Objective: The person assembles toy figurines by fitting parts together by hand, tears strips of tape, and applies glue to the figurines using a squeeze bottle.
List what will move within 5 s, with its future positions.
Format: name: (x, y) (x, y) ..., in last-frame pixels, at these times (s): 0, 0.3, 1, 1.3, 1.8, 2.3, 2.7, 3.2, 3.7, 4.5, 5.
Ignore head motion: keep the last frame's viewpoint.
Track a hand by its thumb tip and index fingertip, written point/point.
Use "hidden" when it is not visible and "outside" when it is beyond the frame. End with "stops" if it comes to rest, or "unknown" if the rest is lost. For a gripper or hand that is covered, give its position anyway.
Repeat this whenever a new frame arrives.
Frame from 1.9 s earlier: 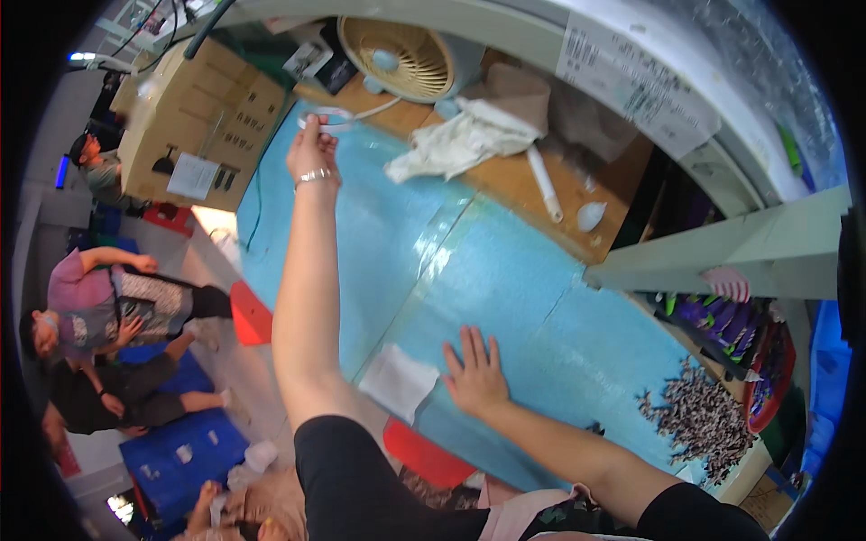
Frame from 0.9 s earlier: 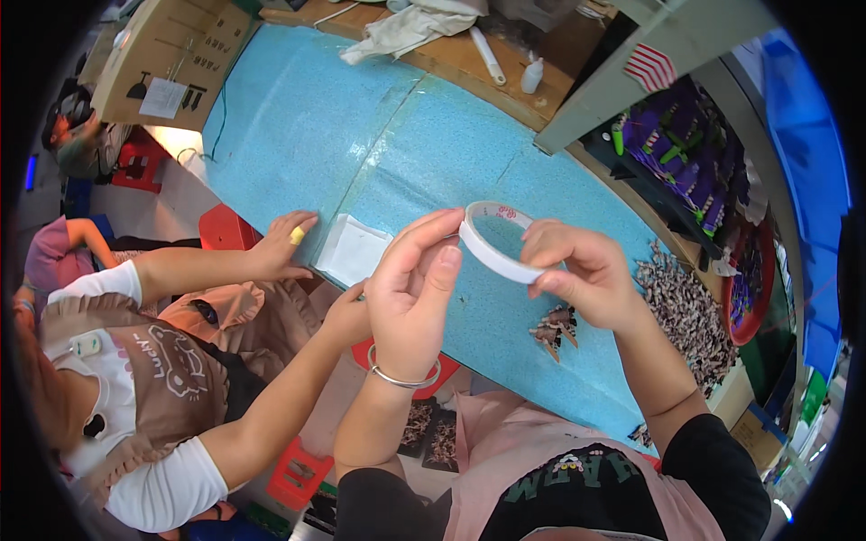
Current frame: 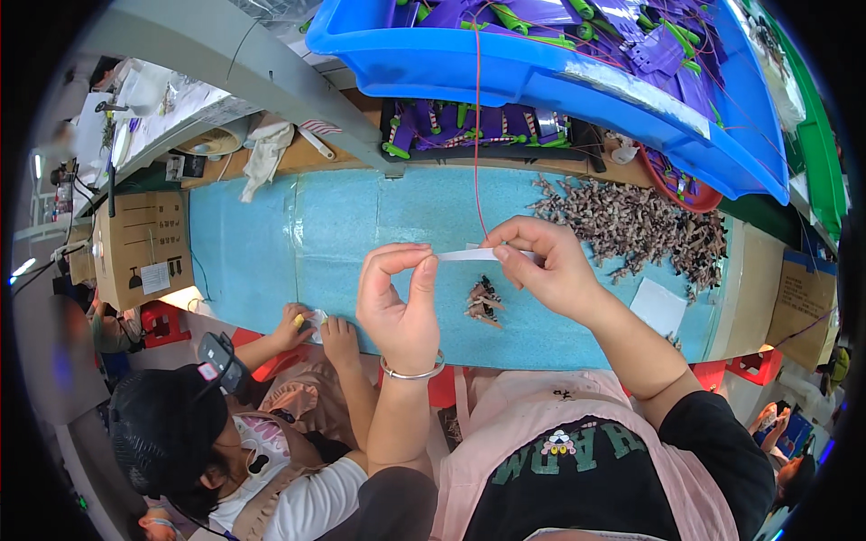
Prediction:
white tape roll: (514, 253) (484, 243) (413, 249) (394, 237) (216, 189) (213, 165) (207, 179) hidden hidden hidden hidden
white tape strip: (463, 254) (456, 253) (264, 192) (228, 181) (193, 172) (185, 172) (196, 223) (532, 343) (611, 362) (678, 375) hidden
left hand: (432, 257)/(421, 257) (421, 256)/(411, 258) (390, 279)/(344, 268) (385, 248)/(355, 238) (230, 189)/(206, 174) (215, 183)/(195, 171) (226, 200)/(202, 211) (548, 364)/(550, 356) (629, 351)/(628, 345) (674, 378)/(681, 374) (661, 357)/(666, 355)
right hand: (495, 254)/(486, 250) (494, 257)/(483, 249) (427, 255)/(411, 209) (408, 263)/(401, 210) (410, 229)/(397, 210) (413, 225)/(399, 209) (410, 232)/(397, 216) (557, 371)/(556, 354) (640, 357)/(638, 350) (679, 377)/(679, 374) (699, 342)/(697, 339)

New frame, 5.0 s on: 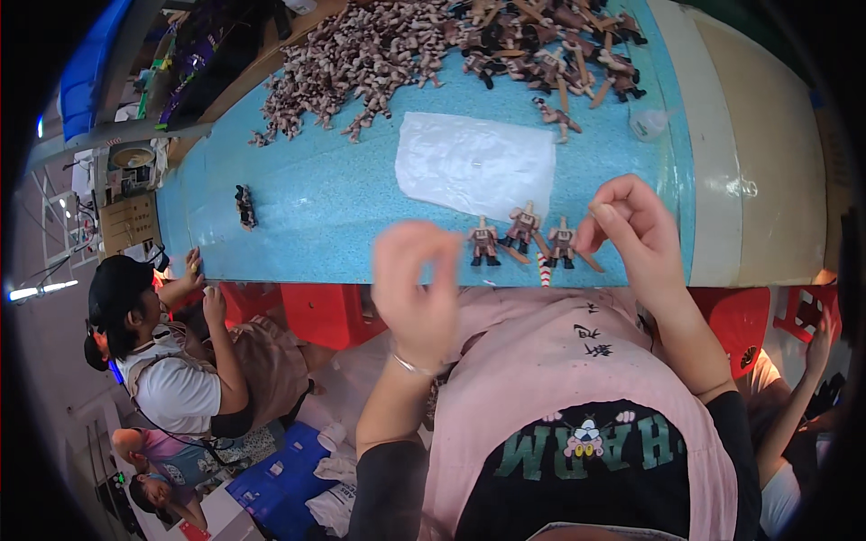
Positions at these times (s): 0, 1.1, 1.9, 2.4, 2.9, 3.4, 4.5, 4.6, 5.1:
white tape strip: hidden hidden (467, 188) (460, 181) (458, 174) (449, 173) (447, 192) stops
small white tape piece: hidden hidden (400, 192) (429, 203) (419, 177) (416, 170) (417, 153) stops
left hand: (449, 246)/(447, 236) (430, 244)/(405, 201) (389, 194)/(395, 187) (419, 209)/(418, 191) (407, 179)/(405, 184) (404, 162)/(404, 166) (420, 154)/(376, 132) (419, 155)/(378, 134) (407, 146)/(382, 134)
right hand: (590, 208)/(587, 203) (443, 243)/(436, 217) (450, 209)/(450, 177) (432, 200)/(446, 169) (430, 187)/(451, 163) (426, 188)/(443, 161) (438, 207)/(441, 177) stops

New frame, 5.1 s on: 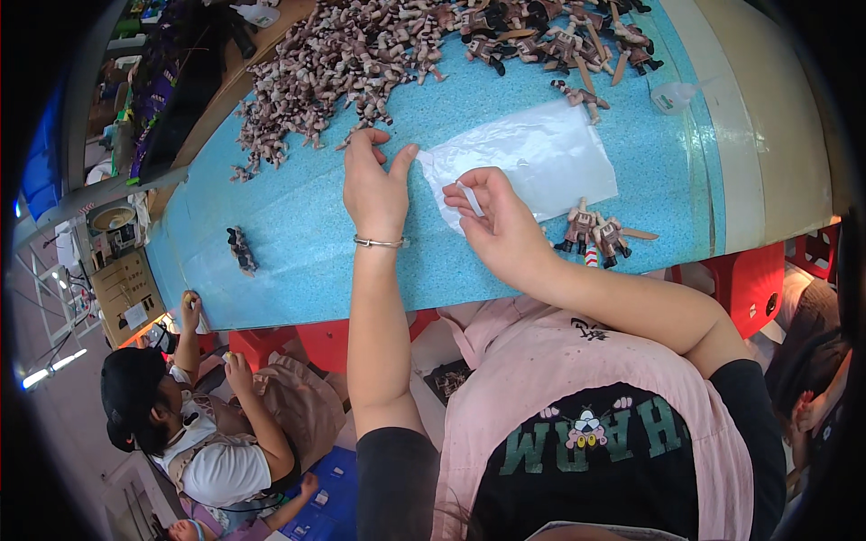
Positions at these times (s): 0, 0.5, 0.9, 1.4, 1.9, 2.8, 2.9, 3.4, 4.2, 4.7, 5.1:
white tape strip: (471, 199) (472, 197) (495, 213) (491, 131) (552, 113) hidden hidden hidden (621, 137) (592, 87) hidden
left hand: (412, 152)/(381, 142) (426, 156)/(384, 143) (473, 189)/(470, 190) (506, 137)/(490, 143) (545, 100)/(534, 103) (573, 176)/(583, 148) (588, 192)/(602, 173) (593, 164)/(589, 160) (602, 204)/(610, 153) (616, 224)/(599, 173) (623, 212)/(604, 173)
right hand: (465, 222)/(460, 186) (464, 218)/(461, 183) (489, 236)/(478, 187) (597, 155)/(571, 118) (614, 130)/(588, 104) (608, 195)/(608, 191) (609, 202)/(610, 196) (641, 144)/(633, 143) (622, 157)/(608, 130) (597, 123)/(590, 85) (602, 98)/(590, 63)

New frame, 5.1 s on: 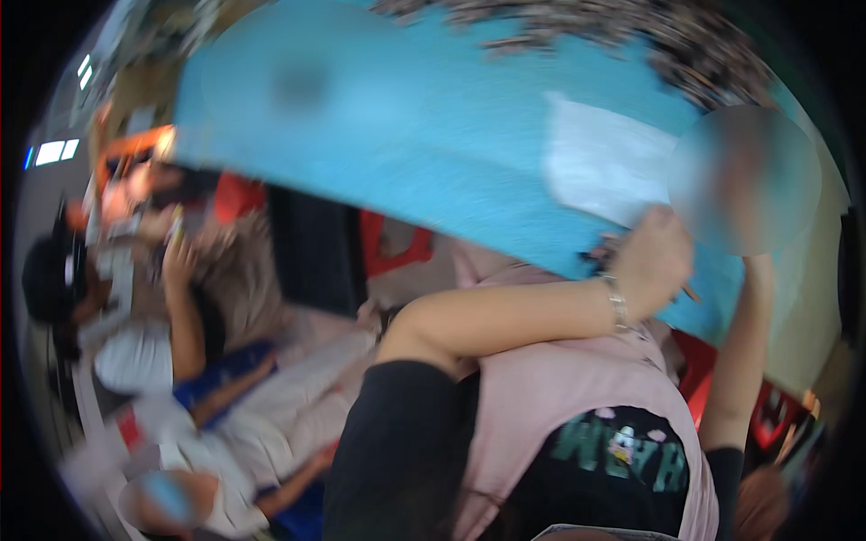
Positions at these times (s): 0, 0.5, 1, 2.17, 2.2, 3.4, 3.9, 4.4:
left hand: (679, 273)/(684, 232) (683, 263)/(679, 238) (671, 272)/(681, 224) (667, 263)/(680, 249) (667, 265)/(680, 251) (668, 292)/(671, 268) (549, 245)/(571, 220) (543, 218)/(573, 188)
right hand: (712, 174)/(722, 141) (729, 166)/(742, 143) (707, 185)/(723, 150) (689, 255)/(697, 237) (690, 253)/(698, 237) (689, 256)/(713, 255) (688, 253)/(710, 264) (751, 250)/(750, 240)

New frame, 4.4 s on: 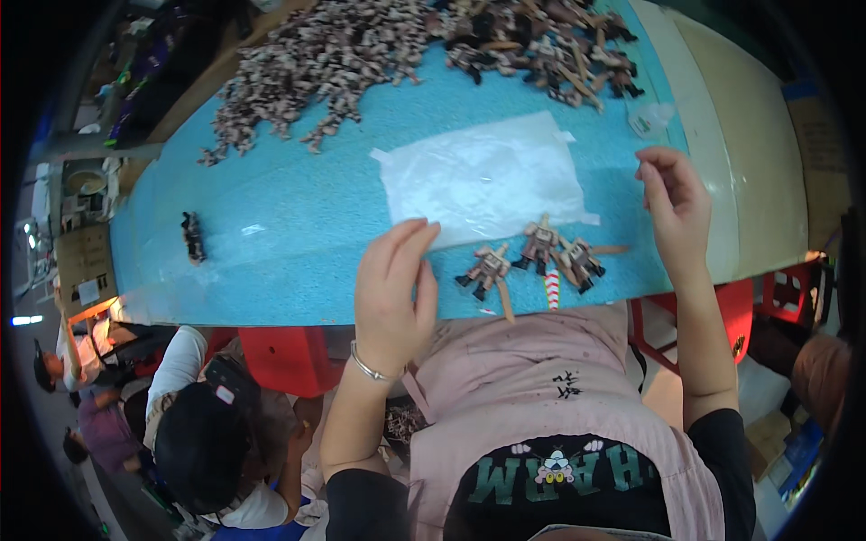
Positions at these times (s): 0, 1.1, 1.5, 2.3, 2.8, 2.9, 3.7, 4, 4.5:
brown toy figurine with sword: (487, 269) (487, 269) (487, 269) (478, 280) (449, 301) (449, 302) (453, 306) (455, 308) (420, 316)
small toy arm part: (322, 133) (330, 150) (522, 127) (508, 153) (446, 315) (446, 316) (450, 317) (452, 317) (445, 301)
left hand: (417, 264)/(426, 223) (375, 257)/(362, 226) (475, 298)/(500, 235) (470, 314)/(477, 260) (470, 336)/(441, 268) (469, 336)/(441, 271) (464, 331)/(447, 285) (449, 314)/(452, 294) (410, 332)/(396, 304)
right hand: (649, 167)/(643, 159) (348, 158)/(334, 150) (523, 138)/(513, 119) (510, 168)/(502, 159) (478, 328)/(461, 301) (475, 332)/(460, 306) (481, 327)/(460, 304) (480, 327)/(462, 303) (467, 329)/(463, 300)

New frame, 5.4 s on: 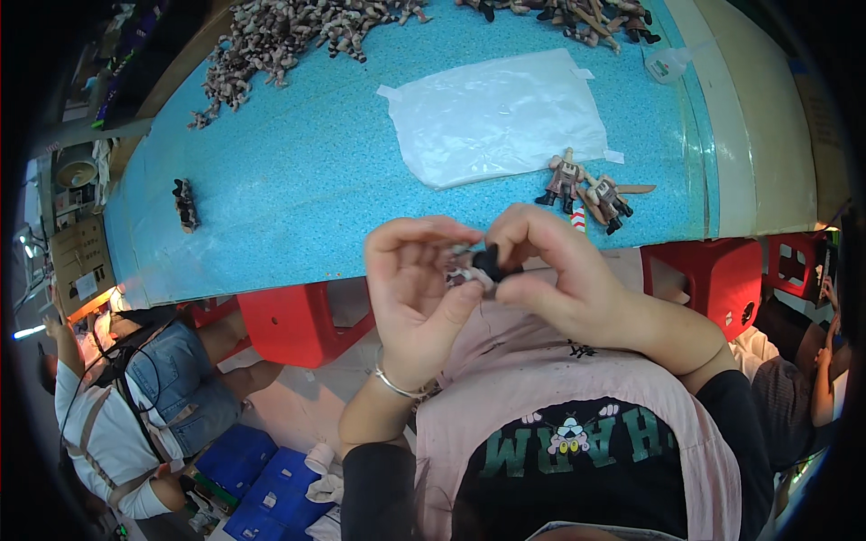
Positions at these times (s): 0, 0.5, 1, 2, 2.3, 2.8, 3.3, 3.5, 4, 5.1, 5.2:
brown toy figurine with sword: (476, 265) (473, 270) (475, 279) (263, 193) (227, 190) (210, 191) (194, 193) stops
brown toy figurine with striped piece: (563, 180) (563, 180) (563, 180) (563, 180) (563, 180) (563, 180) (563, 180) (563, 180) (571, 192) (512, 242) (511, 243)
small toy arm part: (464, 276) (465, 293) (469, 296) hidden hidden hidden hidden hidden hidden hidden hidden
small toy arm part: hidden hidden hidden hidden hidden hidden (564, 57) (540, 80) (516, 94) (514, 258) (513, 259)
left hand: (486, 292)/(433, 221) (478, 320)/(476, 251) (483, 321)/(476, 265) (302, 205)/(284, 184) (254, 178)/(232, 168) (240, 173)/(218, 161) (464, 229)/(454, 181) (512, 238)/(517, 178) (548, 226)/(568, 168) (517, 280)/(499, 218) (517, 280)/(500, 218)
right hand: (491, 283)/(497, 264) (485, 293)/(466, 226) (487, 301)/(456, 249) (383, 65)/(378, 45) (379, 35)/(370, 10) (395, 32)/(404, 27) (560, 60)/(557, 46) (534, 84)/(533, 72) (512, 101)/(512, 91) (538, 265)/(520, 241) (537, 266)/(519, 241)

